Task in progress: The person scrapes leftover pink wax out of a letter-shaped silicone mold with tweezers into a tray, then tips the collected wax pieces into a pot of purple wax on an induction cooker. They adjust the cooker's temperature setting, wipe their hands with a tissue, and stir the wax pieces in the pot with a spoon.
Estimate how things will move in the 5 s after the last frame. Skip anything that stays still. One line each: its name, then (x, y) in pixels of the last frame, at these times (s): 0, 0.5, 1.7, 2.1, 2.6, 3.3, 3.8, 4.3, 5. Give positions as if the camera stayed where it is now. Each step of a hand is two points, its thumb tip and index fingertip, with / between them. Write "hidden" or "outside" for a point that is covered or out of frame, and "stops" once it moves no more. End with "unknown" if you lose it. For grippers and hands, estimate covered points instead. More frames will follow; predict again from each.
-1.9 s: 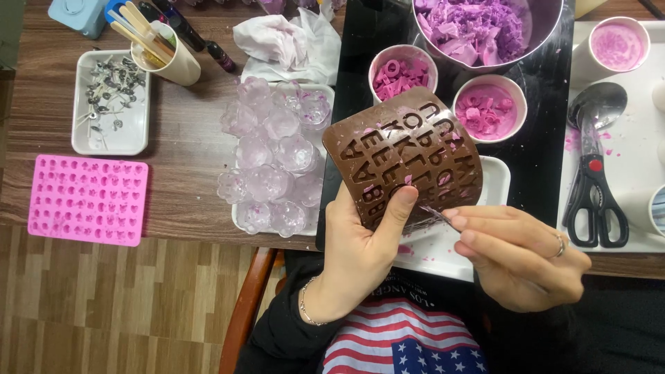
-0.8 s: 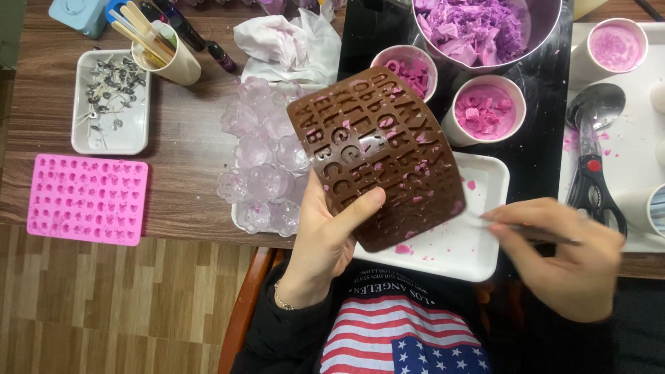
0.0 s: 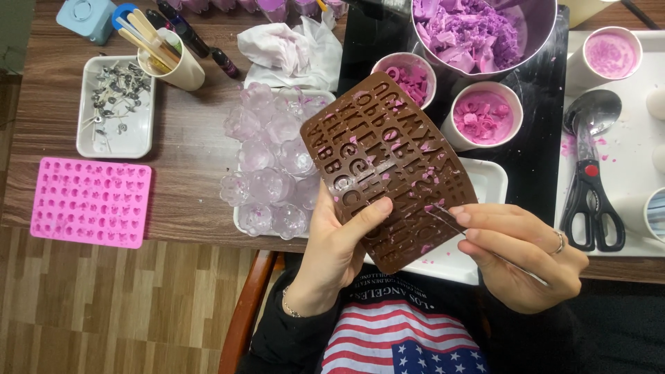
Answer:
brown silicone letter mold: (390, 169) (390, 170) (367, 161) (374, 158) (371, 158) (370, 164) (366, 159) (386, 168) (397, 163)
metal tweezers: (486, 245) (490, 248) (482, 239) (477, 245) (491, 251) (518, 227) (512, 238) (502, 225) (476, 237)
left hand: (384, 204)/(363, 156) (387, 207)/(366, 160) (386, 203)/(359, 158) (391, 203)/(367, 160) (386, 202)/(363, 156) (384, 201)/(364, 153) (383, 202)/(360, 158) (392, 212)/(377, 171) (382, 204)/(387, 169)
right hand: (457, 237)/(472, 225) (464, 238)/(478, 226) (460, 244)/(464, 225) (445, 245)/(452, 233) (462, 254)/(468, 242) (487, 226)/(499, 215) (487, 244)/(489, 226) (471, 218)/(490, 207) (440, 227)/(457, 215)

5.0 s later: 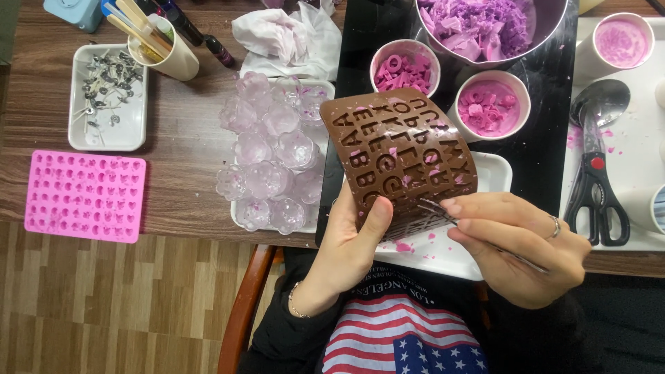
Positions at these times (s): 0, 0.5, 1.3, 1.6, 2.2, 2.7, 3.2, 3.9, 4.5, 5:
brown silicone letter mold: (401, 159) (397, 150) (396, 151) (398, 149) (391, 149) (367, 131) (374, 142) (405, 157) stops
metal tweezers: (483, 237) (491, 215) (493, 213) (488, 212) (498, 218) (486, 230) (533, 226) (527, 219) (512, 226) (526, 230)
left hand: (385, 202)/(391, 165) (388, 210)/(396, 167) (393, 210)/(394, 166) (397, 212)/(397, 166) (390, 209)/(390, 163) (352, 196)/(366, 164) (348, 193)/(366, 164) (365, 197)/(381, 166) (369, 197)/(386, 166) (366, 195)/(380, 163)
right hand: (445, 226)/(463, 214) (457, 207)/(469, 194) (466, 210)/(473, 203) (456, 209)/(464, 195) (470, 210)/(475, 202) (461, 238)/(462, 225) (498, 218)/(515, 205) (488, 197)/(510, 192) (473, 207)/(497, 201) (487, 207)/(511, 201)

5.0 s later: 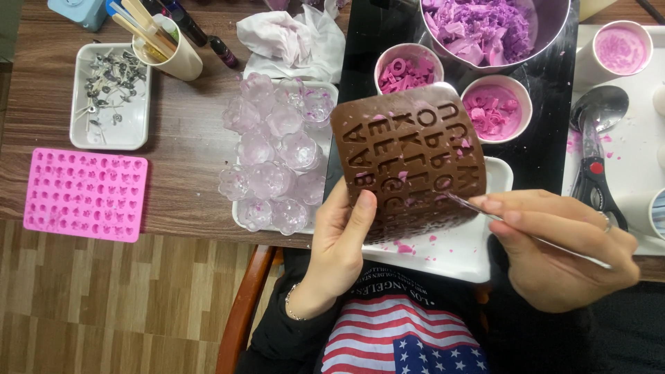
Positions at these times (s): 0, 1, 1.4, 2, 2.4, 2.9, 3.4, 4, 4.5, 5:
brown silicone letter mold: (408, 162) (373, 153) (381, 169) (393, 157) (395, 162) (391, 162) (387, 170) (390, 169) (387, 171) (352, 157)
metal tweezers: (528, 232) (505, 227) (553, 233) (516, 233) (513, 242) (521, 242) (529, 231) (528, 230) (520, 235) (521, 237)
left hand: (369, 196)/(384, 165) (330, 180)/(332, 140) (378, 200)/(350, 148) (383, 202)/(365, 152) (386, 204)/(367, 152) (381, 198)/(361, 149) (375, 198)/(357, 150) (413, 220)/(408, 175) (414, 218)/(407, 179) (394, 206)/(383, 177)
right hand: (489, 209)/(514, 203) (478, 227)/(479, 212) (514, 218)/(535, 209) (477, 227)/(494, 215) (467, 229)/(487, 221) (484, 231)/(504, 222) (513, 236)/(524, 218) (499, 224)/(516, 211) (480, 221)/(502, 212) (481, 222)/(503, 214)

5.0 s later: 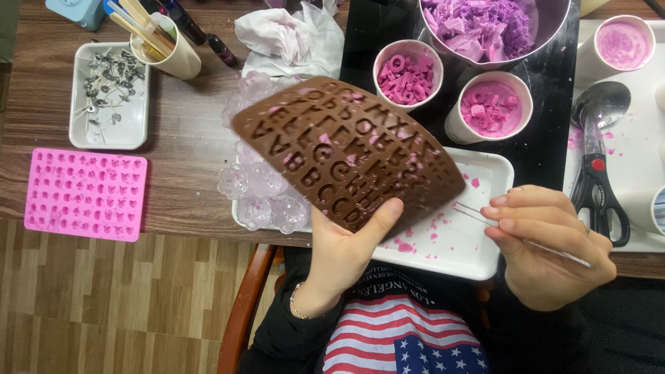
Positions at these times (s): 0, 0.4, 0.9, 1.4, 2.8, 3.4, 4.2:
brown silicone letter mold: (351, 156) (335, 148) (366, 156) (391, 163) (488, 171) (466, 165) (404, 217)
metal tweezers: (523, 237) (497, 237) (488, 250) (536, 256) (624, 231) (607, 238) (481, 299)
left hand: (394, 206)/(383, 176) (415, 214)/(403, 191) (434, 223)/(408, 184) (415, 215)/(308, 145) (407, 232)/(401, 168) (397, 236)/(401, 183) (394, 220)/(399, 168)
right hand: (482, 222)/(505, 213) (460, 226)/(478, 217) (447, 239)/(465, 230) (497, 231)/(510, 226) (542, 203)/(543, 189) (522, 214)/(528, 202) (449, 280)/(429, 239)

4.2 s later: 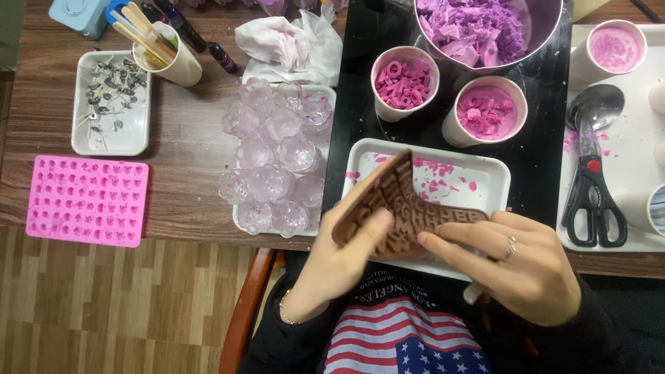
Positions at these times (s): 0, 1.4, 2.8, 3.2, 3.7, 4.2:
brown silicone letter mold: (400, 211) (483, 222) (493, 217) (526, 211) (494, 202) (443, 195)
metal tweezers: (476, 289) (615, 298) (618, 301) (631, 297) (647, 293) (558, 261)
left hand: (390, 214)/(394, 163) (385, 206)/(383, 201) (399, 220)/(411, 197) (400, 227)/(414, 203) (402, 230)/(392, 176) (352, 219)/(329, 186)
right hand: (445, 272)/(425, 232) (559, 255)/(543, 235) (565, 248)/(541, 235) (590, 261)/(592, 273) (573, 242)/(568, 232) (531, 235)/(498, 219)

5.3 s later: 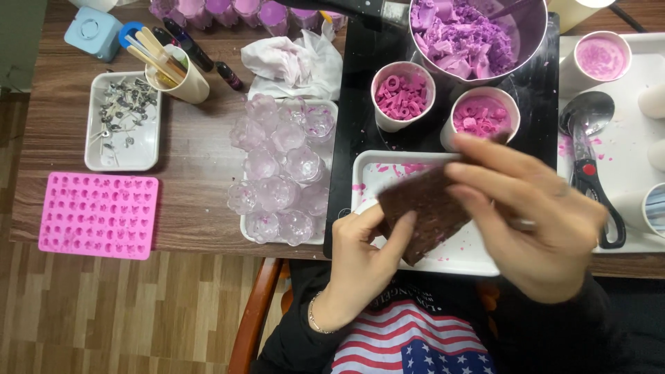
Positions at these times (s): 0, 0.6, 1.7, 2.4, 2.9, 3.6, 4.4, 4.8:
brown silicone letter mold: (431, 203) (414, 174) (317, 165) (174, 202) (127, 210) (162, 206) (146, 212) (146, 212)
metal tweezers: hidden (523, 197) (452, 141) (255, 142) (169, 159) (190, 157) (205, 171) (377, 150)
left hand: (412, 217)/(416, 204) (378, 206)/(383, 188) (277, 215)/(259, 182) (116, 254)/(80, 225) (76, 245)/(46, 235) (121, 221)/(87, 222) (164, 195)/(143, 178) (313, 204)/(299, 179)
right hand: (457, 184)/(459, 163) (465, 219)/(479, 149) (415, 175)/(396, 134) (234, 176)/(226, 141) (170, 177)/(163, 156) (199, 173)/(193, 165) (188, 185)/(190, 179) (356, 174)/(346, 157)

